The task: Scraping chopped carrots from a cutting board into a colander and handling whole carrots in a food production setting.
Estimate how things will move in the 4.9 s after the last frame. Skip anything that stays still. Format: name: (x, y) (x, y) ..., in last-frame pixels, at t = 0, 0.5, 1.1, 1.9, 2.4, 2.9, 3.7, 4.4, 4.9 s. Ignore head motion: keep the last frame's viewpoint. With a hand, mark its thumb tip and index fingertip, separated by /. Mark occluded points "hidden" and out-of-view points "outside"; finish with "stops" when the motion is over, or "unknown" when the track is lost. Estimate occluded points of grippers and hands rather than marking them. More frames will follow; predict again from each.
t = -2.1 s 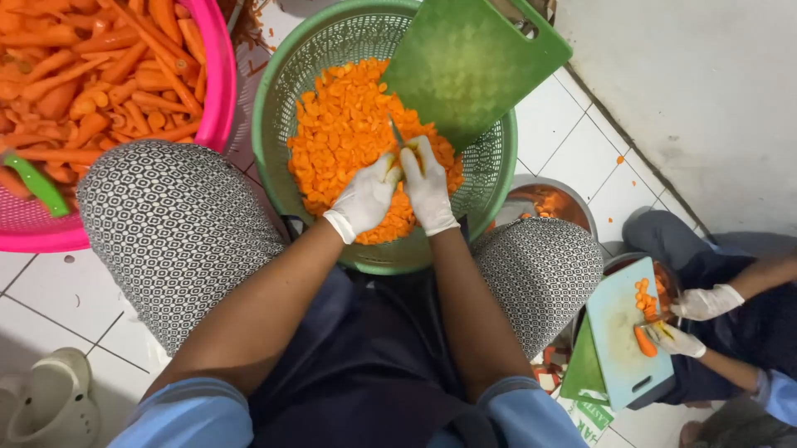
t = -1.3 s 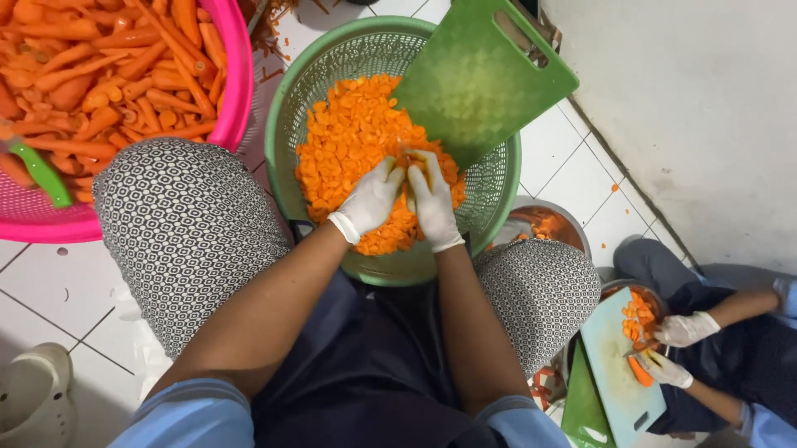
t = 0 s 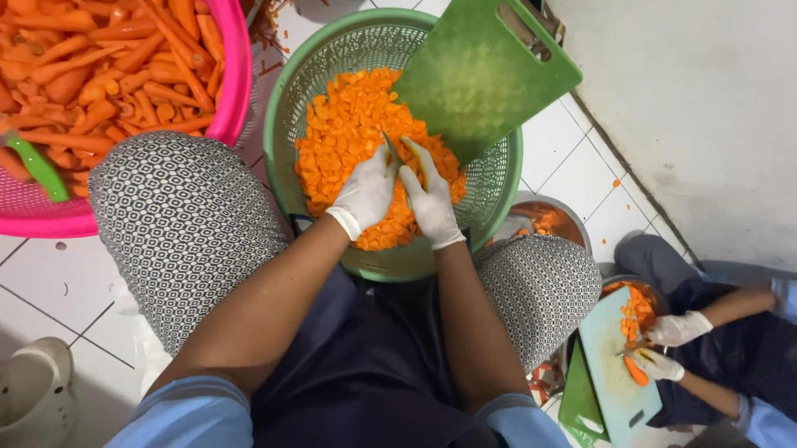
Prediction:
small paring knife: (392, 148) (389, 151) (388, 149) (409, 142) (398, 143) (402, 143) (404, 146) (410, 142) (409, 140)
left hand: (396, 167)/(398, 163) (394, 174)/(398, 163) (390, 175)/(388, 164) (405, 191)/(402, 179) (398, 176)/(398, 165) (403, 164)/(405, 155) (395, 162)/(392, 152) (401, 173)/(404, 164) (411, 172)/(413, 164)
right hand: (401, 170)/(399, 144) (400, 166)/(402, 135) (400, 168)/(403, 137) (415, 158)/(411, 160) (405, 161)/(402, 147) (407, 161)/(403, 150) (411, 164)/(410, 136) (413, 156)/(410, 157) (412, 158)/(411, 157)

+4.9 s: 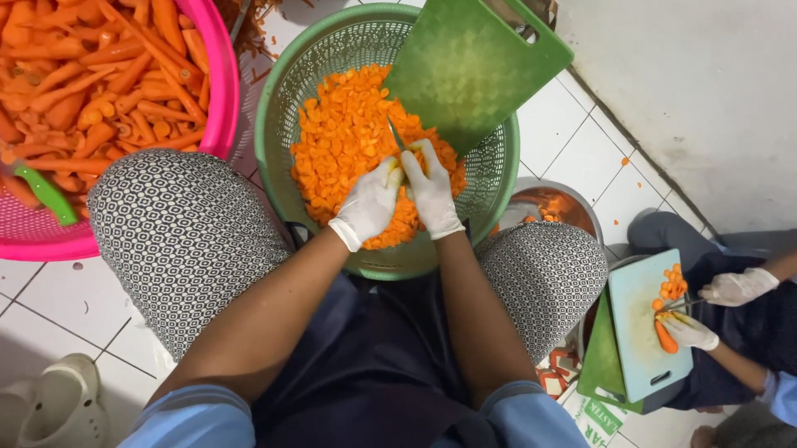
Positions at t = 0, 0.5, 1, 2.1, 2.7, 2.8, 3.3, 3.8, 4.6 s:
small paring knife: (398, 138) (386, 144) (382, 146) (391, 140) (382, 147) stops
short carrot piece: hidden hidden hidden hidden hidden hidden (383, 167) (379, 166) (367, 152)
left hand: (403, 170)/(405, 162) (393, 167)/(397, 159) (383, 162)/(388, 153) (397, 172)/(402, 169) (389, 164)/(396, 161) (396, 171)/(401, 171) (382, 167)/(389, 157) (381, 160)/(390, 160) (384, 163)/(385, 151)
right hand: (403, 156)/(402, 154) (399, 165)/(395, 146) (396, 165)/(391, 137) (398, 158)/(399, 155) (394, 164)/(394, 143) (393, 166)/(399, 154) (388, 165)/(387, 139) stops

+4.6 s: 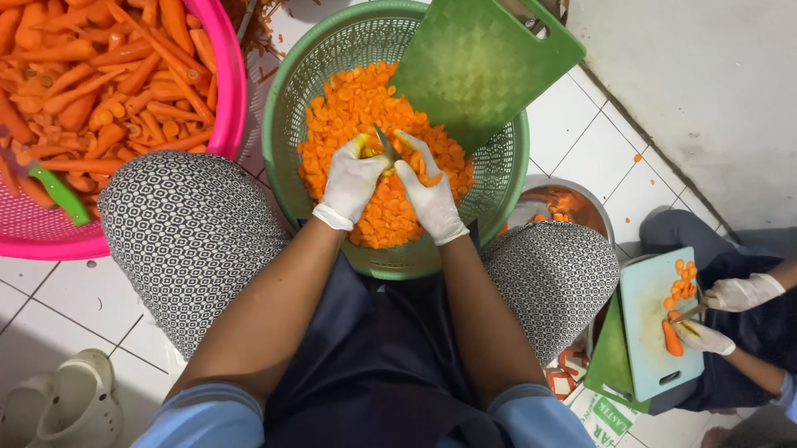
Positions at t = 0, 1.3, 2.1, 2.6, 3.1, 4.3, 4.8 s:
small paring knife: (387, 146) (394, 141) (416, 181) (402, 197) (398, 183) (408, 166) (443, 148)
short carrot piece: (372, 152) (386, 160) (310, 103) outside hidden hidden hidden
left hand: (390, 163)/(390, 151) (406, 176)/(404, 166) (325, 119)/(326, 97) outside (88, 168)/(79, 165) (80, 130)/(36, 128) (346, 110)/(349, 78)
right hand: (398, 164)/(396, 137) (403, 158)/(406, 152) (405, 178)/(413, 179) (407, 195)/(407, 195) (406, 190)/(419, 181) (409, 185)/(422, 169) (456, 148)/(446, 132)

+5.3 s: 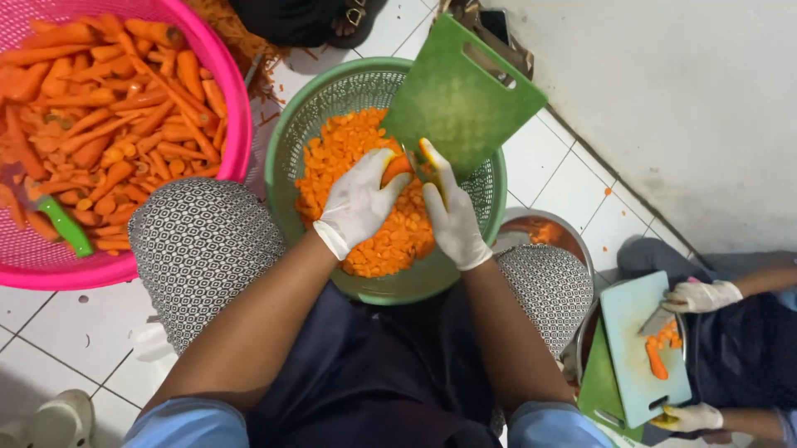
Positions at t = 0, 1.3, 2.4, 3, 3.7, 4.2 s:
small paring knife: (412, 162) (362, 147) (421, 189) (408, 199) stops
left hand: (412, 177)/(397, 158) (404, 228)/(391, 211) (408, 247)/(396, 245) stops
right hand: (430, 184)/(427, 136) (380, 142)/(385, 133) (401, 199)/(410, 202) (395, 208)/(403, 206) (400, 209)/(406, 205) (395, 204)/(407, 204)

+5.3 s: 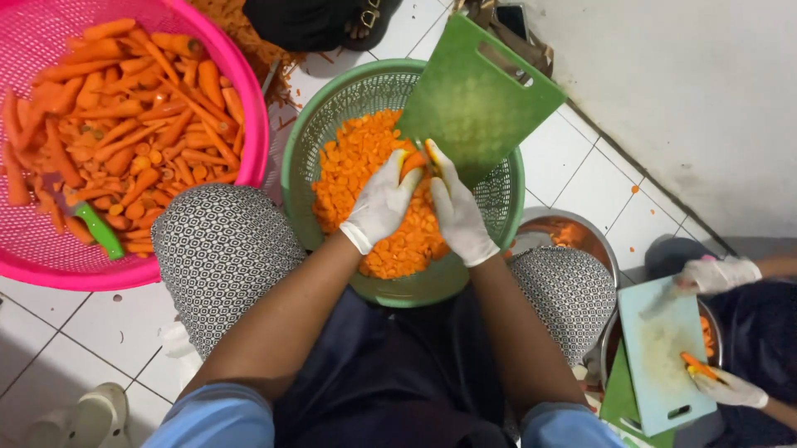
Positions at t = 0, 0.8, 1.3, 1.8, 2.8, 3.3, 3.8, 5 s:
thick peeled carrot chunk: (413, 162) (421, 186) (403, 163) (431, 186) (417, 175) (398, 163) (413, 172) (412, 169)
left hand: (425, 169)/(416, 155) (429, 197)/(422, 183) (417, 169)/(406, 159) (436, 190)/(432, 181) (429, 181)/(419, 169) (417, 167)/(406, 149) (429, 179)/(418, 168) (428, 179)/(420, 172)
right hand: (437, 179)/(430, 140) (437, 175)/(429, 166) (433, 180)/(423, 144) (443, 166)/(431, 168) (436, 177)/(430, 163) (437, 178)/(428, 139) (437, 174)/(430, 163) (441, 172)/(431, 157)

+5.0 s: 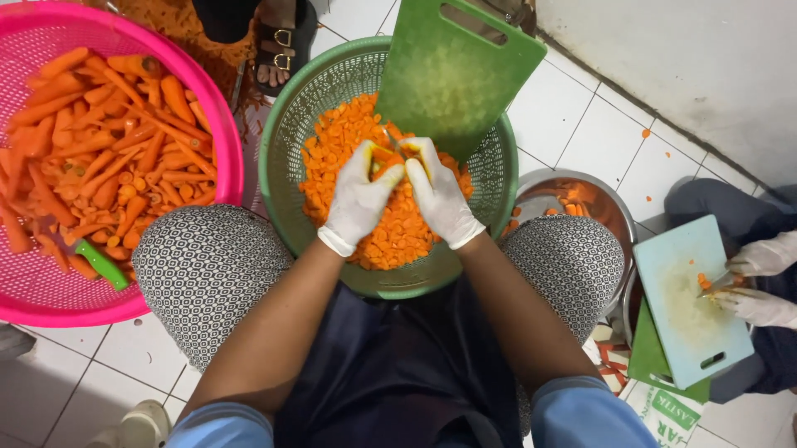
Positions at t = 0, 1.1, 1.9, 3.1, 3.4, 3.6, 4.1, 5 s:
thick peeled carrot chunk: (386, 159) (388, 163) (373, 152) (371, 153) (369, 153) (374, 153) (390, 154) (403, 170)
left hand: (404, 167)/(396, 161) (409, 171)/(397, 164) (395, 162)/(384, 156) (387, 154)/(381, 151) (389, 155)/(376, 152) (393, 160)/(381, 152) (400, 158)/(389, 149) (427, 180)/(415, 161)
right hand: (414, 159)/(402, 143) (412, 156)/(403, 148) (405, 163)/(391, 135) (402, 163)/(394, 125) (402, 164)/(389, 125) (402, 160)/(390, 130) (410, 154)/(402, 146) (413, 162)/(399, 158)

